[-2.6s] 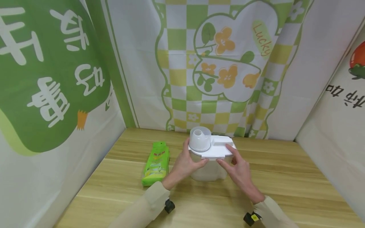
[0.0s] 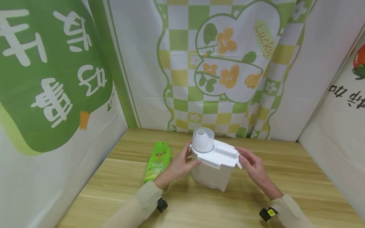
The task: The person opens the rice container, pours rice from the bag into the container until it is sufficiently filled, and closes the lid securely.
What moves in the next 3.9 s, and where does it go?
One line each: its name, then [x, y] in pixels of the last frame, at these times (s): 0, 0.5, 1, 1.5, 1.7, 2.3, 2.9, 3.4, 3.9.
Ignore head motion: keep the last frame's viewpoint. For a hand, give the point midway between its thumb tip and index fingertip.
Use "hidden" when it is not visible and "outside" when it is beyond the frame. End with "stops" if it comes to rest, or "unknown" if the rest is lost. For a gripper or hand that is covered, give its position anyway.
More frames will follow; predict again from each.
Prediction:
white plastic rice container with lid and clear cup: [213, 161] [213, 158] [214, 157] [216, 155] [216, 155] [216, 153] [215, 152] [215, 152] hidden
left hand: [192, 148] [191, 144] [197, 149] [214, 159] [218, 161] [220, 161] stops

